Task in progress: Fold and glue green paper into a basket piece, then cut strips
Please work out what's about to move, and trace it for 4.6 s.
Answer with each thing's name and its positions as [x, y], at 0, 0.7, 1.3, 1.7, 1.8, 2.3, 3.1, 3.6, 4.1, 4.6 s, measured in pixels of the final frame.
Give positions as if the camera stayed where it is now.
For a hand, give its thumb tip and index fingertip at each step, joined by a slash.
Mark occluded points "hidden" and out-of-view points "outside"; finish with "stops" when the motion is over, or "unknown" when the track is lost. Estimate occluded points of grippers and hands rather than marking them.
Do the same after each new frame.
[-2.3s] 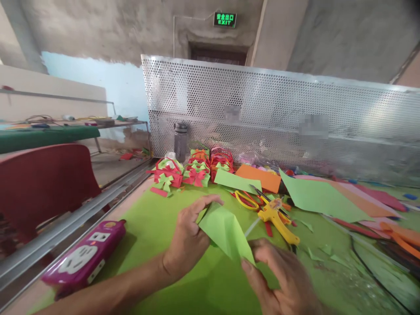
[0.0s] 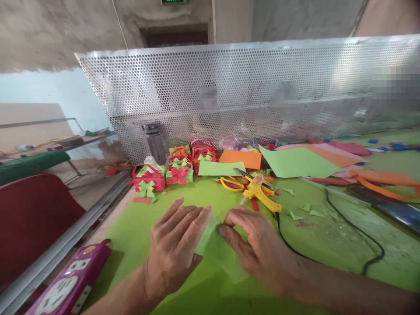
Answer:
folded green paper piece: [212, 240] [214, 236] [226, 239] [220, 245] [218, 249] [207, 213] [208, 218] [200, 217] [205, 202] [204, 213]
left hand: [206, 237]/[215, 213] [196, 240]/[218, 210] [212, 218]/[223, 216] [209, 225]/[211, 240] [203, 227]/[205, 242] [196, 206]/[200, 217] [209, 231]/[210, 207] [210, 226]/[210, 209] [202, 219]/[200, 205] [205, 223]/[203, 203]
right hand: [224, 227]/[232, 243] [230, 223]/[230, 234] [230, 211]/[228, 225] [221, 216]/[215, 228] [215, 214]/[209, 227] [213, 206]/[211, 207] [213, 203]/[212, 212] [214, 212]/[204, 218] [216, 197]/[213, 165] [212, 202]/[210, 205]

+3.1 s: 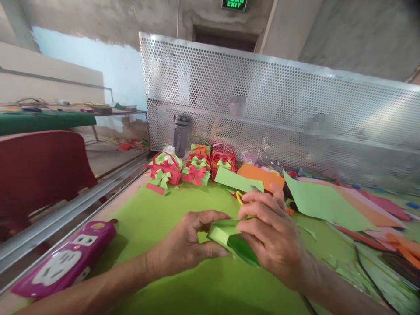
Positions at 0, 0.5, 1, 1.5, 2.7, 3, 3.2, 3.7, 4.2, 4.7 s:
folded green paper piece: [231, 238] [222, 234] [232, 219] [227, 231] [219, 243] [214, 240] [219, 244] [229, 241] [226, 242] [225, 241]
left hand: [231, 254]/[232, 224] [231, 248]/[231, 227] [225, 237]/[223, 220] [226, 242]/[226, 218] [205, 209]/[211, 208] [197, 231]/[221, 222] [193, 227]/[220, 214] [217, 256]/[226, 229] [219, 250]/[216, 244] [219, 246]/[217, 246]
right hand: [241, 224]/[240, 234] [244, 236]/[232, 240] [244, 216]/[253, 182] [240, 222]/[238, 224] [234, 229]/[231, 236] [230, 248]/[224, 251] [229, 236]/[228, 237] [230, 224]/[241, 233] [224, 236]/[236, 244] [225, 237]/[229, 241]

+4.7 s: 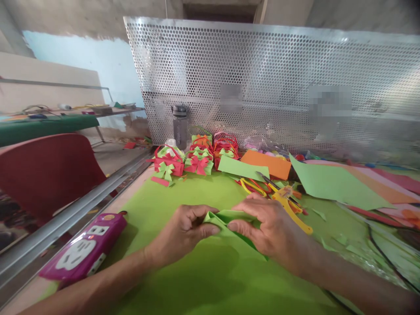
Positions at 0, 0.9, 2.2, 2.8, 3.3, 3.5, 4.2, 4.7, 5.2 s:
folded green paper piece: [230, 225] [222, 229] [220, 213] [219, 215] [219, 221] [219, 221] [226, 214] [222, 224] [220, 224]
left hand: [223, 229]/[222, 230] [228, 240]/[232, 220] [219, 226]/[222, 212] [219, 227]/[222, 202] [220, 228]/[225, 204] [220, 227]/[225, 201] [224, 234]/[229, 212] [223, 238]/[233, 221] [223, 239]/[221, 201]
right hand: [229, 221]/[234, 225] [232, 224]/[235, 233] [232, 219]/[238, 207] [231, 220]/[231, 222] [225, 231]/[232, 236] [225, 231]/[231, 238] [228, 227]/[233, 234] [226, 229]/[232, 234] [232, 226]/[232, 237]

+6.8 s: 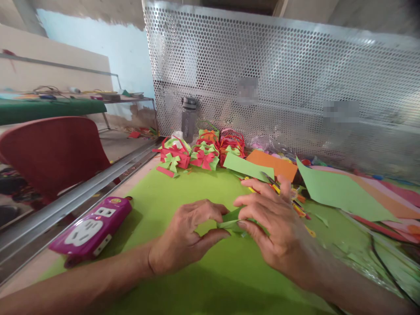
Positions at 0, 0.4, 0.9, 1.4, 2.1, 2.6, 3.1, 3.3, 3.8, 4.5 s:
left hand: [228, 231]/[222, 226] [227, 229]/[230, 211] [228, 228]/[231, 216] [227, 228]/[227, 220] [226, 226]/[226, 221] [222, 221]/[226, 216] [222, 222]/[225, 216] [223, 224]/[226, 220] [227, 226]/[232, 226] [227, 219]/[229, 222]
right hand: [243, 216]/[244, 227] [245, 216]/[244, 228] [246, 217]/[246, 230] [247, 217]/[246, 232] [241, 216]/[242, 222] [249, 223]/[245, 237] [242, 219]/[244, 229] [246, 216]/[246, 230] [243, 223]/[238, 235] [241, 216]/[241, 225]

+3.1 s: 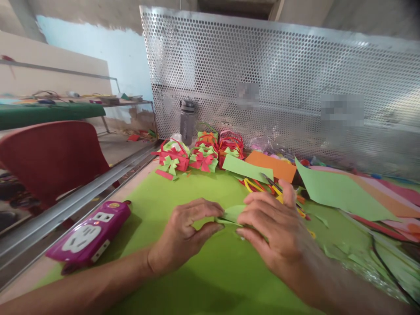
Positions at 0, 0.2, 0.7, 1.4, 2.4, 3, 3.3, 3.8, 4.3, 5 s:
folded green paper piece: [231, 216] [231, 217] [229, 221] [233, 225] [240, 224] [236, 212] [230, 200] [229, 198] [229, 202] [235, 211]
left hand: [221, 225]/[225, 219] [223, 227]/[226, 223] [226, 229]/[232, 229] [226, 222]/[229, 225] [235, 225]/[234, 217] [223, 211]/[219, 222] [218, 206]/[210, 211] [220, 208]/[219, 209] [220, 211]/[219, 216] [217, 222]/[229, 226]
right hand: [241, 222]/[243, 232] [245, 218]/[246, 232] [243, 226]/[238, 238] [241, 218]/[241, 228] [243, 204]/[247, 211] [252, 208]/[247, 199] [246, 208]/[244, 206] [240, 211]/[237, 205] [238, 215]/[240, 221] [238, 220]/[234, 205]

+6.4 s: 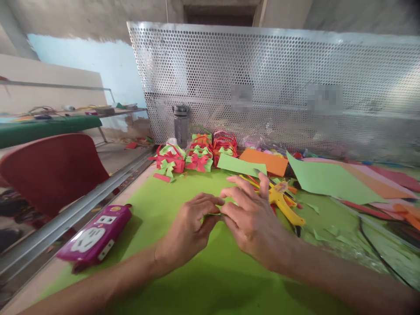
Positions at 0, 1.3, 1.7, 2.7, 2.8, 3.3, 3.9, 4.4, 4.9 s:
folded green paper piece: [219, 211] [227, 211] [215, 186] [216, 191] [216, 197] [214, 197] [220, 188] [219, 192] [217, 192]
left hand: [221, 212]/[227, 223] [217, 214]/[222, 220] [204, 197]/[203, 207] [207, 201]/[209, 208] [203, 202]/[212, 203] [200, 202]/[208, 201] [205, 202]/[208, 196] [210, 207]/[214, 196] [215, 211]/[214, 202]
right hand: [229, 212]/[224, 219] [235, 212]/[231, 218] [237, 195]/[238, 165] [227, 204]/[228, 187] [228, 204]/[227, 190] [227, 206]/[224, 189] [227, 206]/[227, 177] [226, 211]/[225, 180] [223, 213]/[224, 183]

